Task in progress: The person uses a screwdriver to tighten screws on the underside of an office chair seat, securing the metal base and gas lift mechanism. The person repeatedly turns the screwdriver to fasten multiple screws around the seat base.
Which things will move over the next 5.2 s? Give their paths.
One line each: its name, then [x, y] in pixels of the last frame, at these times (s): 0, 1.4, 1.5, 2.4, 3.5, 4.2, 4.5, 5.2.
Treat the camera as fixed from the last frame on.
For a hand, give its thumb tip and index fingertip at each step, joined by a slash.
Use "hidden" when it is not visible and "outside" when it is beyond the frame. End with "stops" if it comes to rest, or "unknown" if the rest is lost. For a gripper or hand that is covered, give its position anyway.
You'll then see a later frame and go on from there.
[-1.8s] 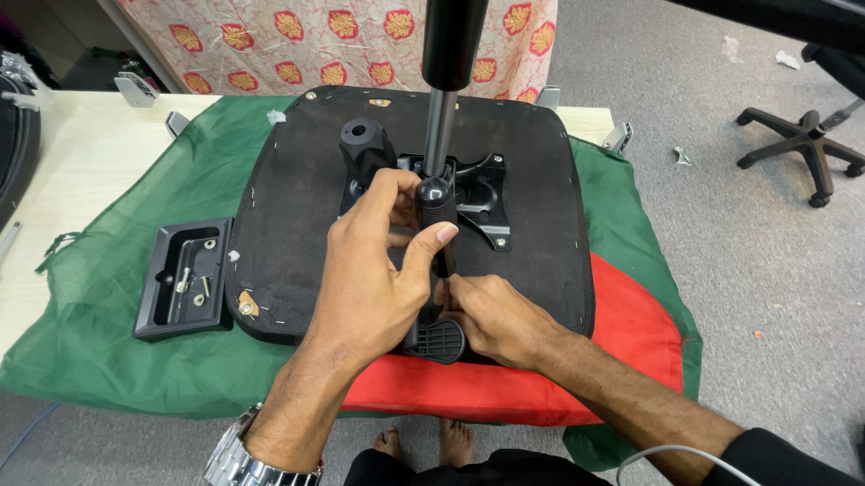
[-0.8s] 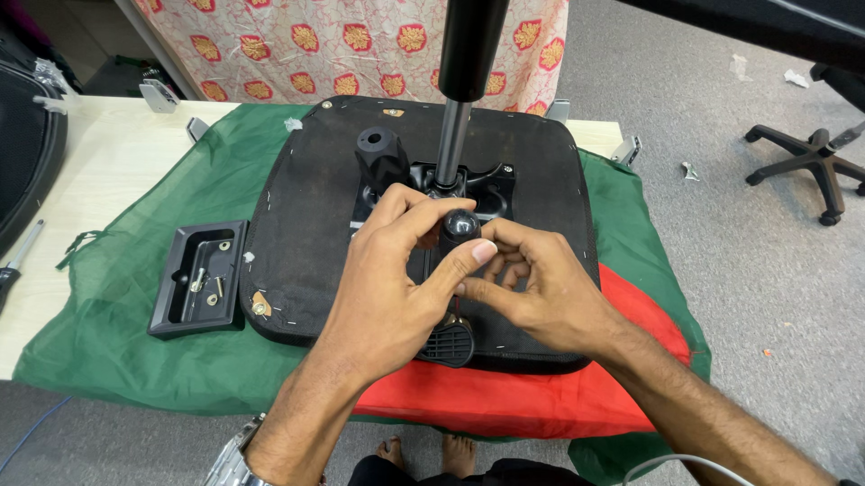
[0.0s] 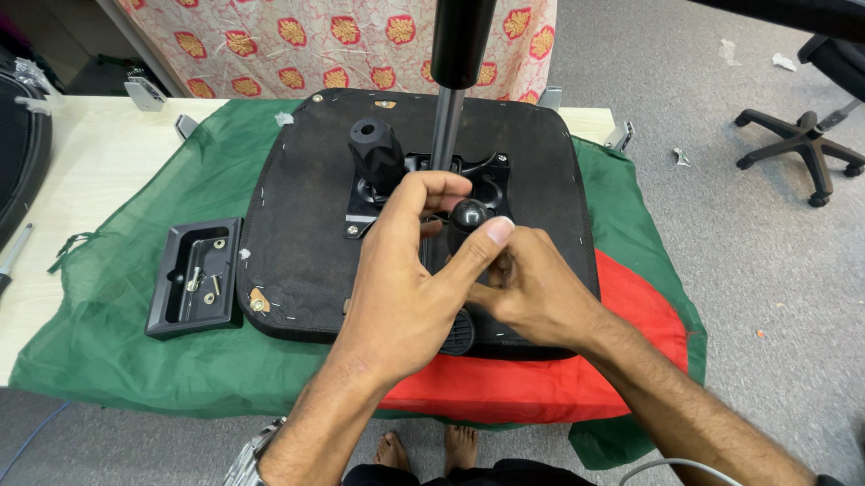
black-handled screwdriver with red shaft: [468, 229] [451, 238] [441, 240] [475, 235] [468, 246] [468, 252] [471, 246] [451, 246]
left hand: [499, 226]/[467, 193] [445, 224]/[449, 202] [473, 227]/[439, 202] [500, 246]/[478, 209] [489, 258]/[462, 224] [492, 282]/[460, 229] [482, 266]/[463, 216] [480, 275]/[450, 232]
right hand: [453, 282]/[474, 269] [440, 291]/[449, 272] [443, 292]/[461, 271] [455, 291]/[464, 273] [453, 304]/[461, 279] [458, 308]/[455, 283] [458, 306]/[441, 284] [450, 300]/[445, 274]

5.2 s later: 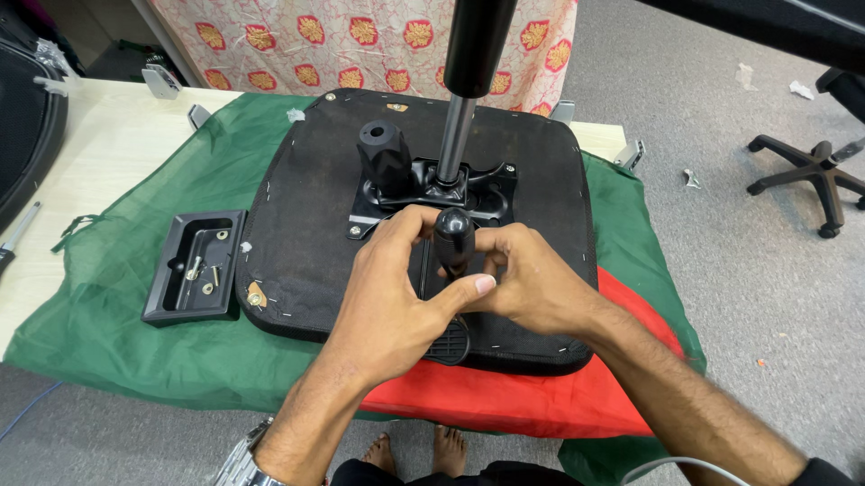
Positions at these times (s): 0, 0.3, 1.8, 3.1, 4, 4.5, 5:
black-handled screwdriver with red shaft: [454, 251] [447, 250] [515, 232] [482, 256] [488, 245] [467, 247] [462, 244]
left hand: [482, 281]/[453, 237] [456, 279]/[446, 245] [444, 254]/[436, 233] [474, 335]/[428, 333] [480, 337]/[439, 337] [470, 343]/[418, 306] [495, 249]/[480, 208]
right hand: [450, 305]/[447, 279] [450, 304]/[442, 291] [489, 261]/[489, 246] [462, 294]/[462, 268] [462, 285]/[477, 273] [449, 291]/[460, 275] [451, 282]/[444, 242]

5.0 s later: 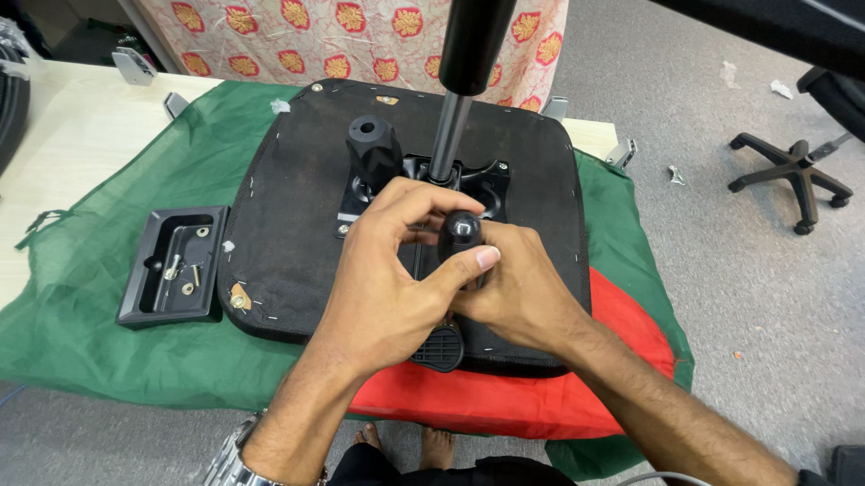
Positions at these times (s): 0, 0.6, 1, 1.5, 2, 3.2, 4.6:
black-handled screwdriver with red shaft: [458, 244] [469, 245] [458, 249] [458, 247] [445, 268] [448, 268] [428, 251]
left hand: [495, 252]/[480, 209] [488, 248]/[480, 211] [483, 250]/[462, 223] [461, 255]/[442, 227] [442, 244]/[461, 238] [437, 237]/[458, 230] [450, 257]/[435, 214]
right hand: [445, 283]/[439, 241] [456, 294]/[471, 276] [453, 293]/[480, 294] [434, 295]/[457, 290] [424, 304]/[434, 276] [435, 301]/[461, 293] [429, 296]/[436, 270]

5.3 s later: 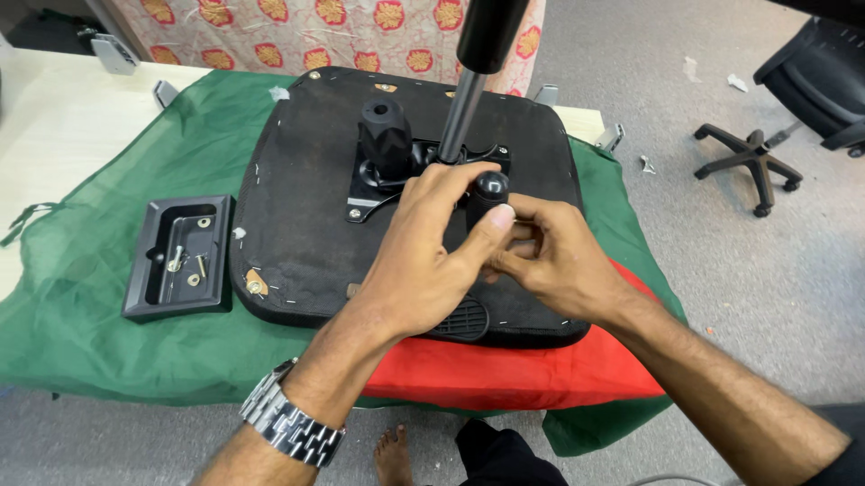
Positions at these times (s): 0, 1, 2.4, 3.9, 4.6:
black-handled screwdriver with red shaft: [485, 212] [489, 216] [501, 255] [515, 269] [559, 246]
left hand: [506, 216]/[496, 170] [511, 212]/[504, 197] [505, 293]/[501, 269] [514, 310]/[474, 247] [507, 313]/[430, 299]
right hand: [480, 252]/[474, 232] [466, 258]/[479, 224] [497, 280]/[501, 230] [498, 293]/[503, 261] [548, 268]/[550, 249]

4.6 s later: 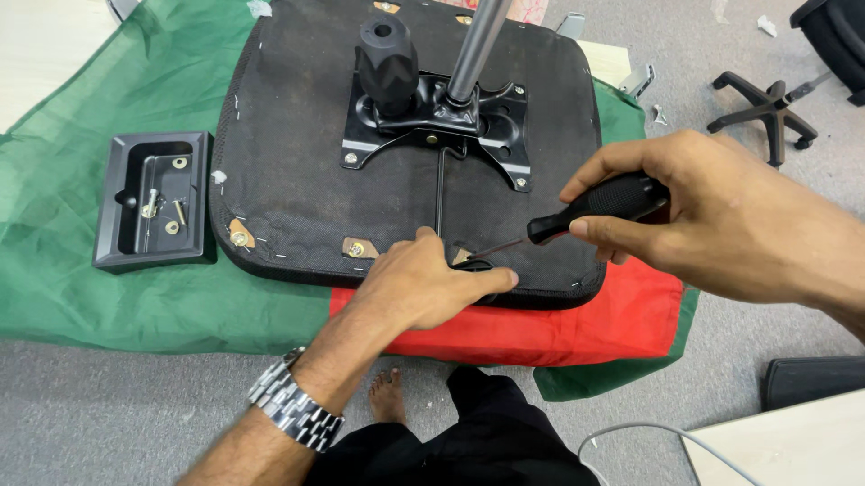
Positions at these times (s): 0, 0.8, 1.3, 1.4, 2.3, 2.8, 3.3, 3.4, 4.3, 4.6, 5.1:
black-handled screwdriver with red shaft: [584, 213] [564, 217] [555, 211] [554, 213] [506, 203] [509, 202] [516, 203] [518, 201] [522, 204] [515, 205] [509, 211]
left hand: [513, 282]/[427, 258] [396, 313]/[390, 199] [392, 309]/[390, 201] [392, 309]/[389, 199] [393, 309]/[390, 197] [388, 318]/[388, 201] [386, 285]/[343, 180] [373, 256]/[341, 186] [366, 263]/[356, 233] stops
right hand: [569, 237]/[572, 215] [556, 221]/[565, 217] [543, 216]/[555, 219] [541, 217]/[554, 220] [485, 204]/[562, 192] [487, 221]/[504, 174] [497, 199]/[535, 178] [515, 195]/[547, 184] [512, 190]/[567, 215] [477, 225]/[505, 183] [527, 173]/[557, 212]

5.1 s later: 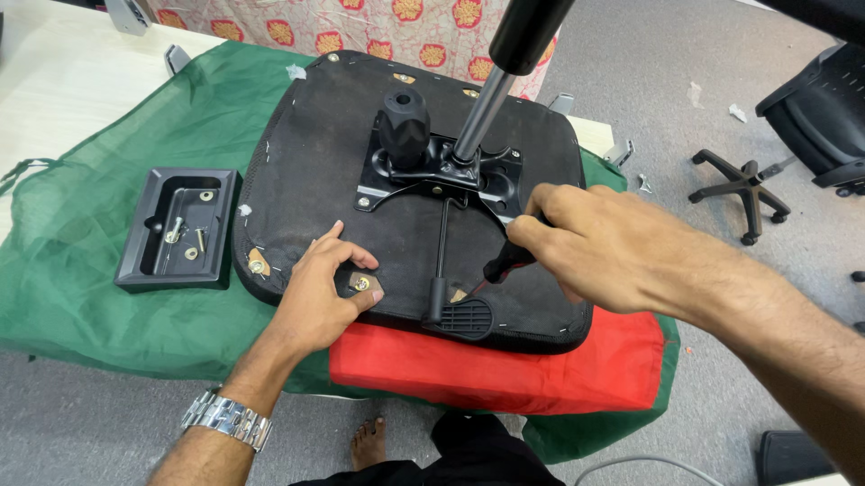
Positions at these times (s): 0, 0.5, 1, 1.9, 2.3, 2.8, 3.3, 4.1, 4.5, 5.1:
black-handled screwdriver with red shaft: [514, 252] [517, 260] [518, 260] [523, 260] [530, 268] [536, 283] [518, 259] [524, 270] [512, 255] [522, 242]
right hand: [531, 220]/[555, 256] [516, 232]/[547, 235] [502, 222]/[549, 247] [513, 269]/[552, 243] [512, 291]/[546, 254] [547, 313]/[558, 268] [510, 259]/[543, 232] [530, 281]/[535, 257] [490, 246]/[561, 243] [513, 252]/[564, 241]

